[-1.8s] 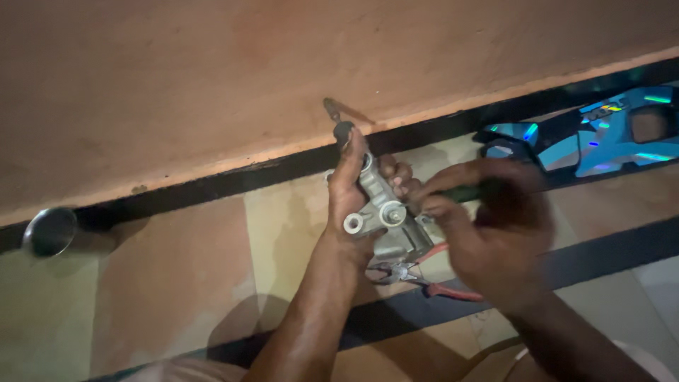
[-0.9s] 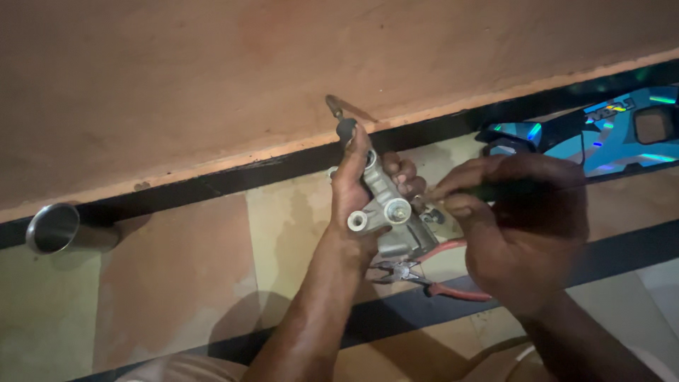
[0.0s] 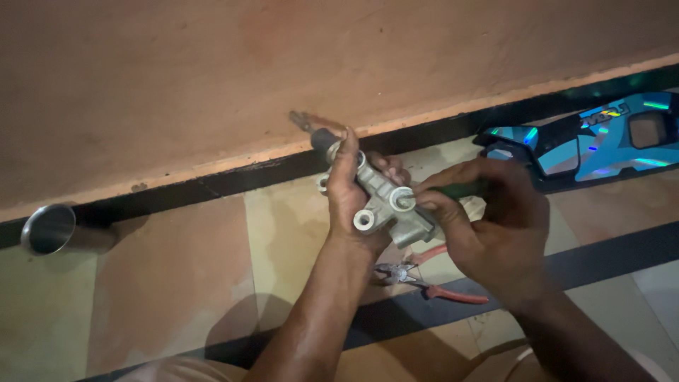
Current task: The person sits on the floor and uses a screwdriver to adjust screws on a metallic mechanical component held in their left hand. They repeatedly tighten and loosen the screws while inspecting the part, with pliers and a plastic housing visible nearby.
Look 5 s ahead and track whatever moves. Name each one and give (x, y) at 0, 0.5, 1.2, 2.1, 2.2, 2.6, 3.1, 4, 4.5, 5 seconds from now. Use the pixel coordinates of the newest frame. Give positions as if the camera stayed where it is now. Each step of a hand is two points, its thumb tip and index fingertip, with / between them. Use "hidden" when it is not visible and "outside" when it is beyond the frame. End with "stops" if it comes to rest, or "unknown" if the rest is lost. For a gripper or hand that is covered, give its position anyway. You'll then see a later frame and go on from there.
silver metal master cylinder with rubber boot and pushrod: (371, 183) (367, 181) (368, 183) (344, 177) (346, 175) (352, 171) (328, 168) (321, 175) (325, 172) (359, 181)
green-handled screwdriver: (451, 191) (441, 195) (454, 195) (470, 166) (459, 178) (424, 188) (439, 175) stops
left hand: (341, 131)/(372, 169) (338, 133)/(364, 165) (338, 137)/(363, 166) (325, 140)/(351, 159) (326, 137)/(356, 160) (382, 146)/(376, 162) (339, 140)/(345, 152) (334, 149)/(339, 162) (344, 157)/(346, 159) (397, 178)/(379, 176)
right hand: (426, 200)/(453, 172) (418, 206)/(422, 196) (421, 206)/(440, 194) (454, 176)/(479, 147) (435, 194)/(453, 170) (409, 194)/(417, 179) (412, 177)/(425, 170) (386, 195)/(400, 194) (415, 167)/(424, 175) (419, 185)/(428, 184)

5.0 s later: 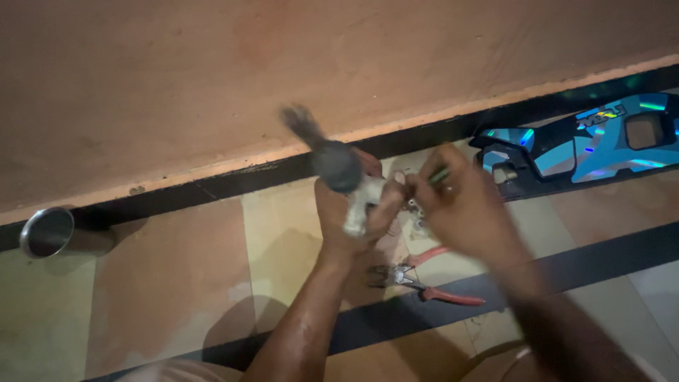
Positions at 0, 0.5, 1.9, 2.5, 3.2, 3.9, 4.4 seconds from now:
silver metal master cylinder with rubber boot and pushrod: (355, 183) (308, 174) (367, 169) (377, 174) (371, 184) (331, 173) (342, 181)
green-handled screwdriver: (437, 177) (451, 179) hidden (442, 177) (438, 184) (440, 182) (447, 169)
left hand: (394, 179)/(376, 177) (314, 142)/(331, 158) (405, 163)/(392, 173) (411, 170)/(392, 170) (405, 188)/(388, 183) (357, 153)/(351, 162) (340, 152)/(349, 168)
right hand: (416, 187)/(425, 185) (422, 180)/(445, 163) (431, 214)/(437, 199) (416, 189)/(430, 183) (416, 189)/(422, 192) (425, 179)/(431, 179) (430, 180)/(443, 148)

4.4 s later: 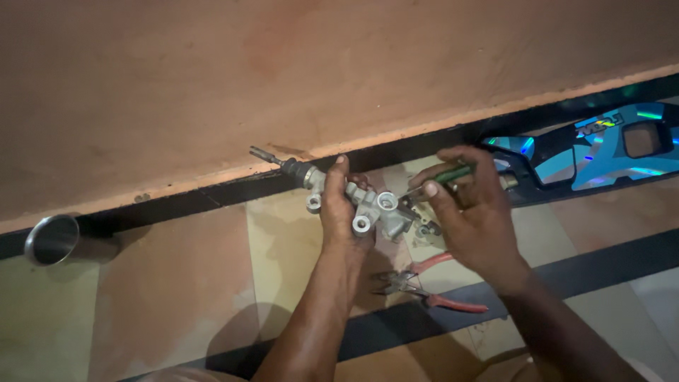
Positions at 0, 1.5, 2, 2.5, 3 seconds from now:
silver metal master cylinder with rubber boot and pushrod: (342, 189) (326, 174) (336, 179) stops
green-handled screwdriver: (446, 177) (424, 200) (422, 203) (415, 206) (415, 207)
left hand: (340, 160)/(348, 177) (352, 155)/(339, 161) (366, 162)/(356, 168) (368, 177)/(359, 176) (365, 177)/(357, 182)
right hand: (429, 188)/(441, 157) (416, 218)/(416, 208) (394, 212)/(392, 207) (391, 223)/(387, 206) (391, 219)/(383, 215)

